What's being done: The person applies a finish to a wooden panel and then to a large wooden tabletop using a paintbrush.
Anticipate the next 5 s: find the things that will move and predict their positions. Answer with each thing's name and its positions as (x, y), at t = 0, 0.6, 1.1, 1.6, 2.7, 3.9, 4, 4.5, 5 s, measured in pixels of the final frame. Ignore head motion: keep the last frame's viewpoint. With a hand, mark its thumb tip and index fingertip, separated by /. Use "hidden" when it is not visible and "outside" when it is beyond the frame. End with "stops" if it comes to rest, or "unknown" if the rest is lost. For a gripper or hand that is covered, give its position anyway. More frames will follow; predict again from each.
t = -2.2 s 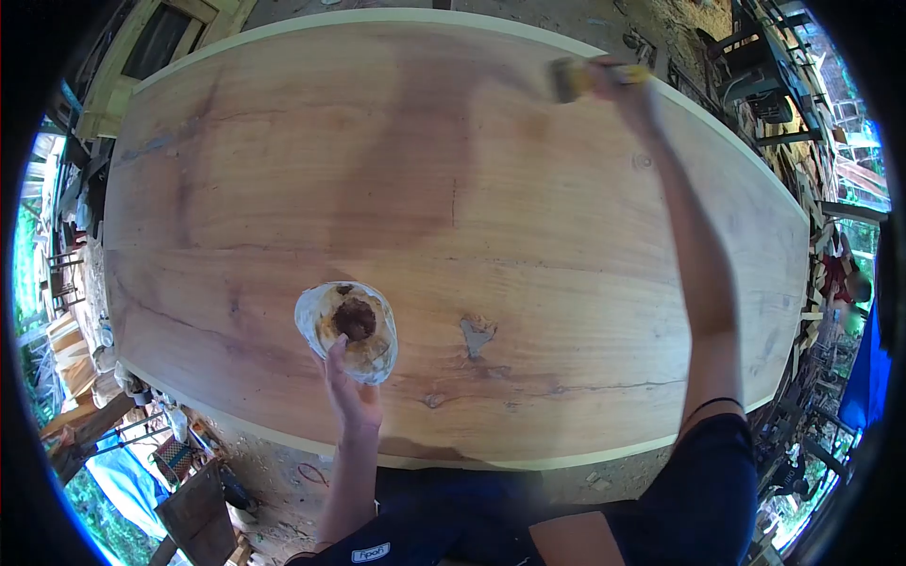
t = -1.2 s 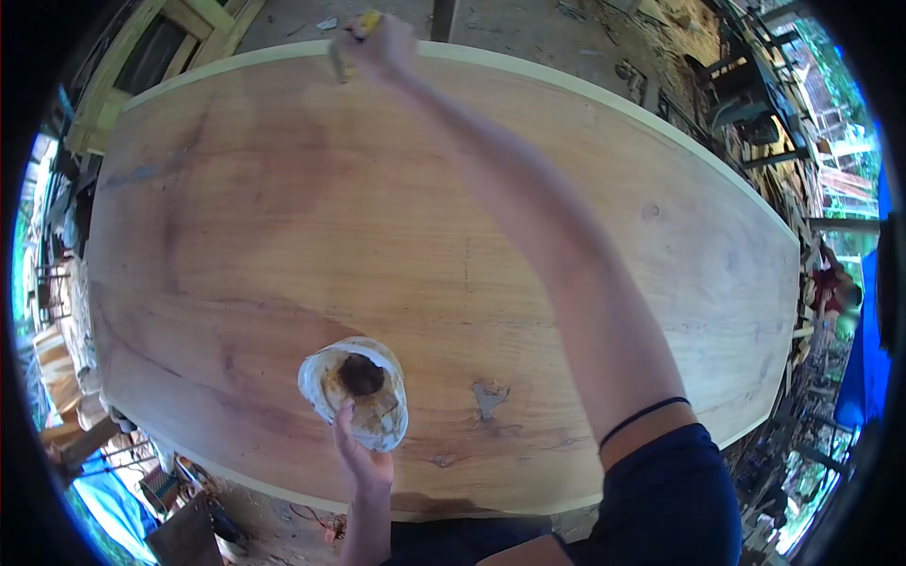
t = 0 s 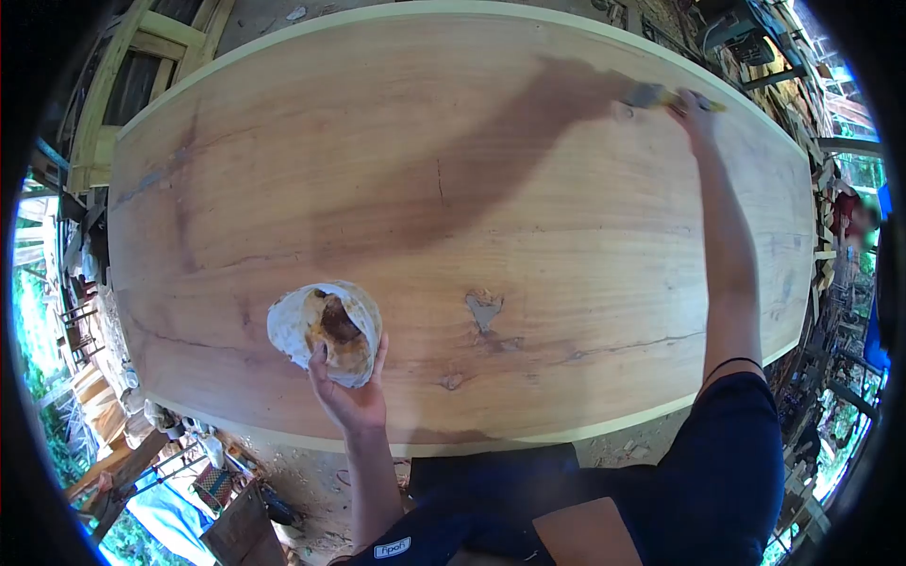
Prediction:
white plastic container: (327, 331) (409, 345) (464, 367) (506, 401) (472, 473) (563, 469) (546, 456) (579, 436) (593, 429)
yellow-handled paintbrush: (670, 99) (653, 144) (577, 232) (672, 276) (696, 356) (590, 507) (619, 496) (723, 385) (653, 426)
left hand: (318, 347)/(315, 324) (392, 369)/(402, 321) (452, 389)/(456, 342) (496, 422)/(500, 378) (464, 492)/(463, 455) (564, 479)/(523, 456) (548, 467)/(503, 443) (585, 454)/(536, 432) (601, 444)/(556, 425)
right hand: (679, 88)/(676, 87) (666, 138)/(661, 135) (581, 225)/(576, 217) (676, 272)/(672, 266) (709, 357)/(705, 350) (587, 505)/(586, 503) (620, 497)/(623, 493) (732, 383)/(730, 378) (651, 429)/(653, 422)

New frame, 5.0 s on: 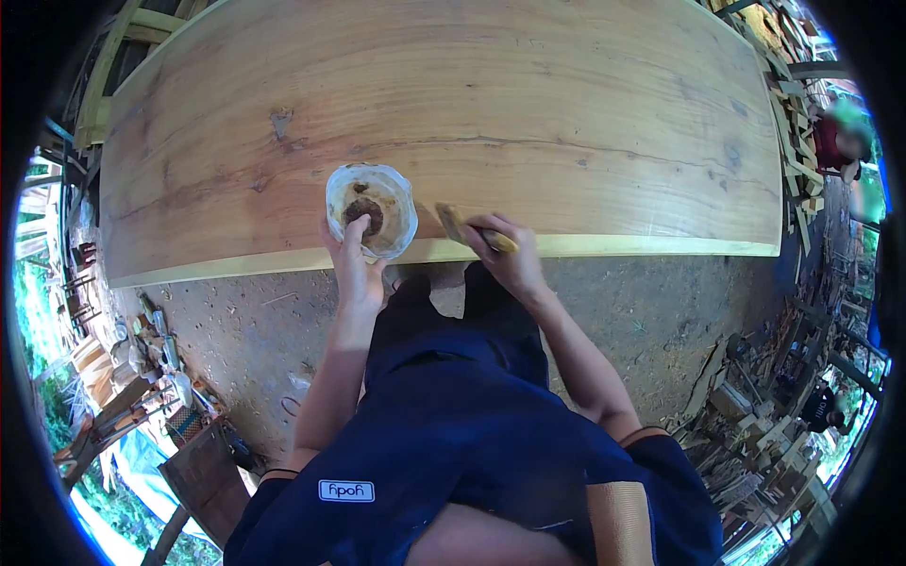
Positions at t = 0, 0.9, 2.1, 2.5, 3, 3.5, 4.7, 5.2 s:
white plastic container: (371, 212) (389, 213) (352, 146) (353, 128) (354, 123) (357, 108) (382, 118) (380, 112)
yellow-handled paintbrush: (474, 232) (478, 153) (650, 105) (414, 57) (639, 46) (588, 19) outside outside
left hand: (368, 220)/(333, 207) (377, 222)/(383, 204) (337, 148)/(345, 143) (338, 128)/(351, 125) (342, 121)/(354, 119) (340, 104)/(355, 106) (370, 117)/(370, 120) (372, 109)/(369, 109)
right hand: (471, 235)/(473, 226) (474, 152)/(474, 144) (644, 93)/(645, 95) (412, 52)/(416, 48) (627, 38)/(631, 39) (590, 9)/(588, 13) outside outside

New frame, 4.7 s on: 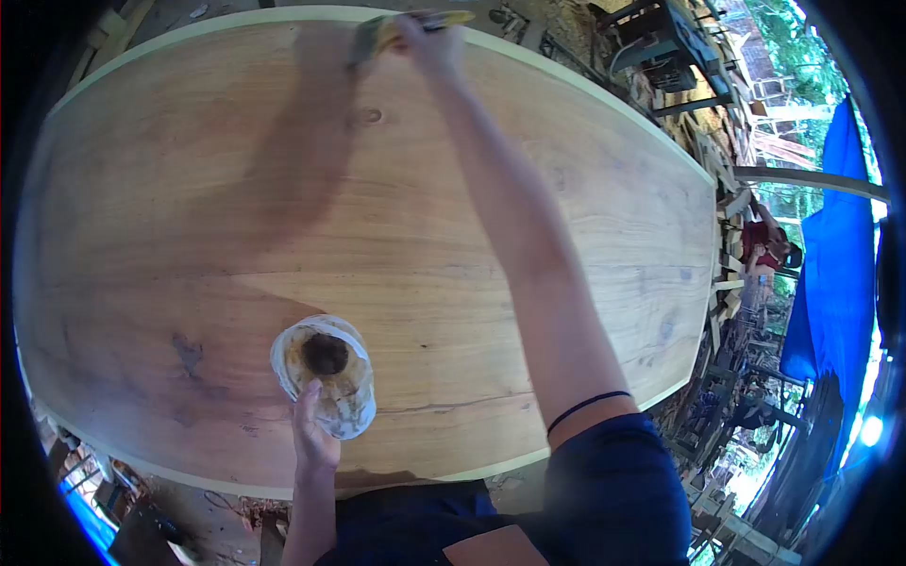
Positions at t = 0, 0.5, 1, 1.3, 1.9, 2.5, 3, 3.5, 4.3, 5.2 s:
white plastic container: (324, 374) (322, 372) (328, 397) (401, 428) (490, 487) (291, 559) (251, 560) (155, 528) (78, 482) hidden
yellow-handled paintbrush: (402, 31) (597, 119) (638, 270) (581, 313) (598, 433) (365, 551) outside (143, 547) hidden hidden
left hand: (313, 387)/(305, 360) (316, 383)/(304, 350) (313, 411)/(320, 378) (391, 446)/(389, 411) (486, 504)/(480, 471) outside/(266, 551) outside/(232, 553) (163, 546)/(150, 525) unknown
right hand: (400, 17)/(402, 24) (604, 110)/(602, 111) (645, 261)/(642, 259) (597, 310)/(589, 302) (602, 431)/(600, 424) (360, 553)/(359, 548) outside (144, 550)/(135, 538) unknown

